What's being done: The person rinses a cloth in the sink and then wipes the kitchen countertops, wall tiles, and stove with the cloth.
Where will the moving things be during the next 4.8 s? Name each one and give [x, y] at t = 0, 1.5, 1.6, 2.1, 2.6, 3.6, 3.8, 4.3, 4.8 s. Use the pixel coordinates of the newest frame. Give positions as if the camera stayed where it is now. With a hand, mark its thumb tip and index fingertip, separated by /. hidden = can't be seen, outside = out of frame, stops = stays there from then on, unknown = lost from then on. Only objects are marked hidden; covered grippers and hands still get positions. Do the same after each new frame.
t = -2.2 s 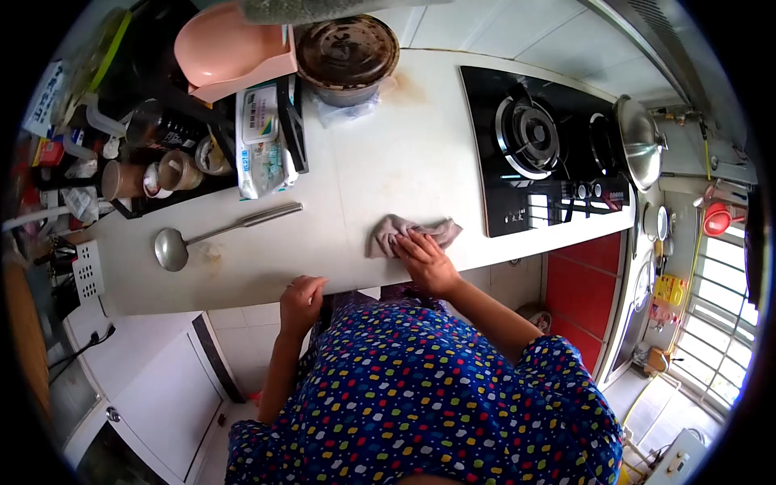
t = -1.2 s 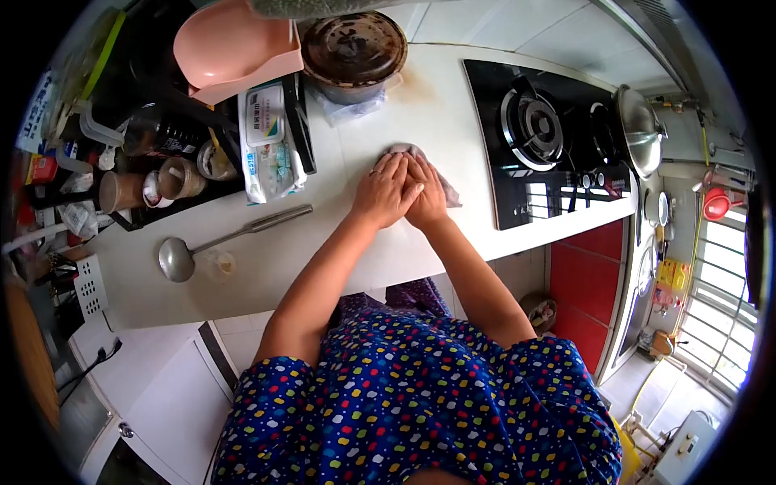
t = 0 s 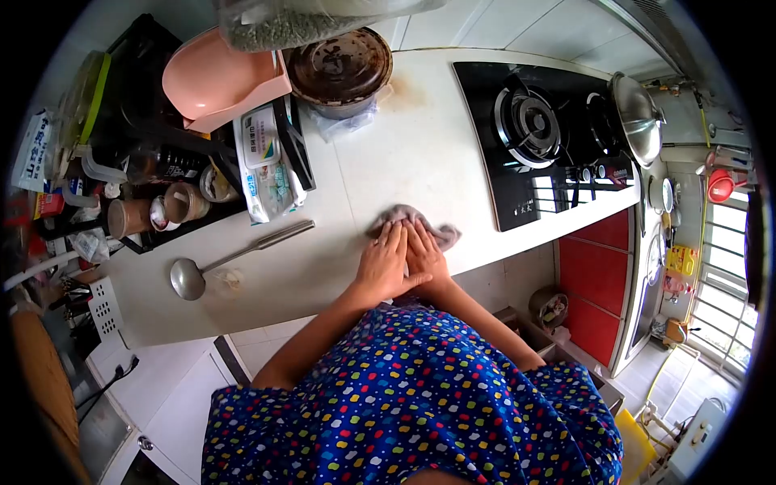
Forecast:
grey-pink cleaning cloth: [412, 226] [409, 194] [408, 212] [406, 203] [399, 179] [397, 245] [399, 213] [430, 200] [485, 201]
left hand: [425, 268]/[404, 216] [429, 229]/[399, 189] [427, 251]/[399, 207] [427, 241]/[396, 199] [421, 210]/[388, 173] [414, 299]/[389, 247] [415, 268]/[395, 211] [427, 262]/[429, 200] [473, 259]/[492, 205]
right hand: [397, 254]/[398, 221] [394, 227]/[394, 194] [394, 246]/[394, 214] [393, 237]/[391, 203] [382, 211]/[379, 178] [391, 283]/[382, 254] [393, 250]/[388, 217] [412, 240]/[421, 206] [479, 228]/[483, 211]

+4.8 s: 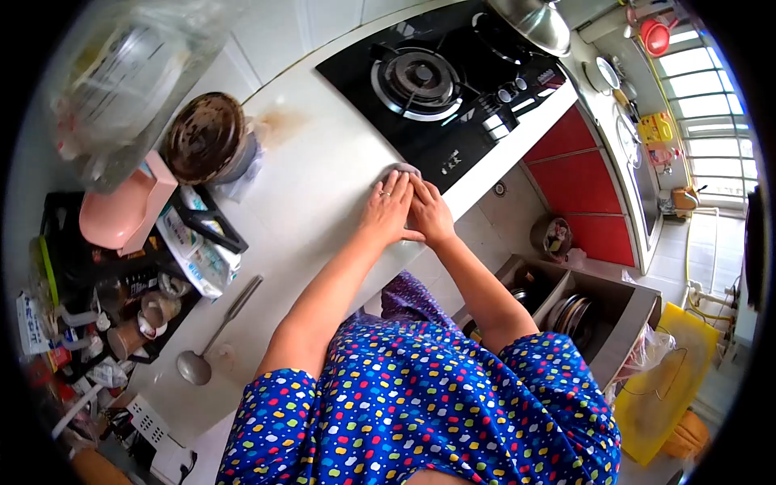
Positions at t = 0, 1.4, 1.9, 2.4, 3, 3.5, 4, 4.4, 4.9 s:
grey-pink cleaning cloth: [401, 178] [505, 136] [421, 209] [510, 160] [499, 149] [514, 185] [434, 227] [373, 259] [335, 269]
right hand: [410, 207]/[405, 189] [500, 166]/[496, 146] [438, 241]/[426, 228] [518, 166]/[517, 153] [492, 164]/[492, 154] [523, 183]/[520, 167] [440, 246]/[424, 237] [401, 255]/[374, 219] [359, 267]/[350, 250]

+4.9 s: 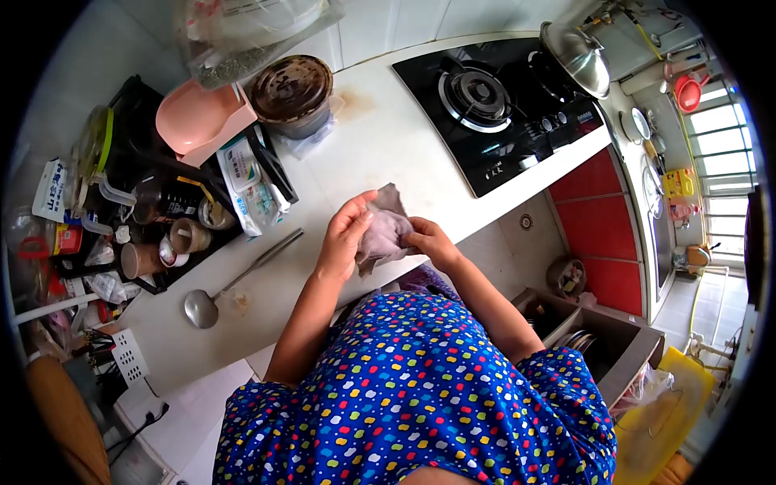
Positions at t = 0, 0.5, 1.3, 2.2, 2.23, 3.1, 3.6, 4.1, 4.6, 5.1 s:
grey-pink cleaning cloth: [383, 230] [404, 229] [404, 200] [386, 156] [384, 150] [401, 76] [434, 115] [374, 136] [432, 210] [459, 201]
left hand: [370, 214]/[377, 203] [371, 229]/[377, 215] [370, 199]/[369, 192] [409, 175]/[389, 143] [407, 169]/[389, 138] [410, 83]/[402, 74] [446, 136]/[449, 115] [392, 159]/[392, 135] [433, 231]/[441, 207] [469, 222]/[472, 203]
right hand: [403, 236]/[397, 223] [433, 193]/[418, 181] [429, 222]/[426, 191] [483, 167]/[491, 153] stops

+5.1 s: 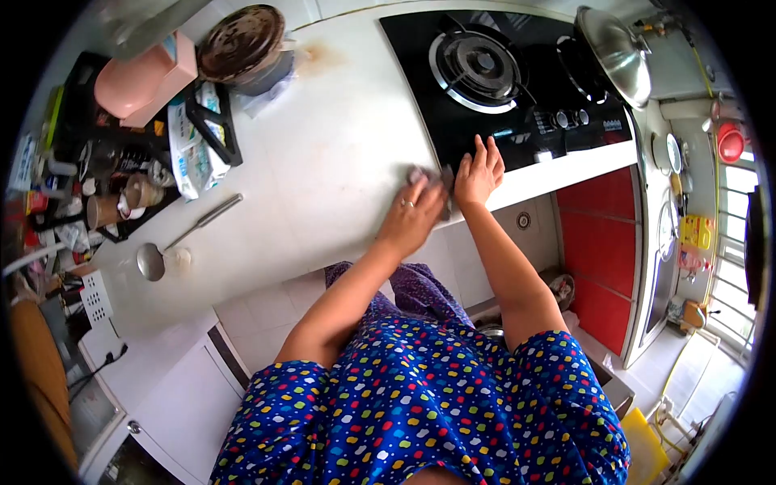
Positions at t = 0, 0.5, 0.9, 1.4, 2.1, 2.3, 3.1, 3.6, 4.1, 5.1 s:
grey-pink cleaning cloth: [429, 189] [284, 228] [398, 139] [424, 178] [428, 174] [409, 135] [429, 175] [424, 150] [410, 124] [433, 199]
left hand: [436, 217]/[444, 195] [317, 242]/[310, 223] [417, 163]/[408, 143] [427, 192]/[434, 188] [423, 188]/[432, 185] [407, 151]/[420, 145] [426, 192]/[434, 190] [422, 169]/[429, 167] [408, 142]/[416, 133] [432, 212]/[439, 208]

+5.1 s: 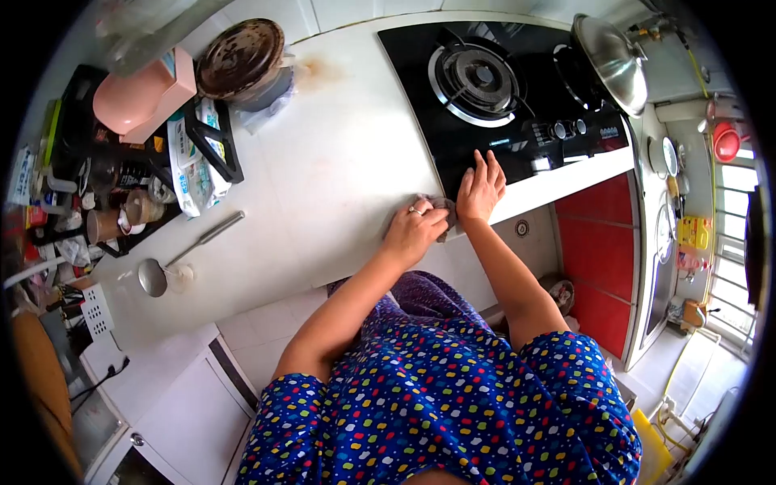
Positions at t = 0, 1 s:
grey-pink cleaning cloth: [436, 215] [420, 158]
left hand: [436, 228]/[442, 223] [416, 171]/[425, 165]

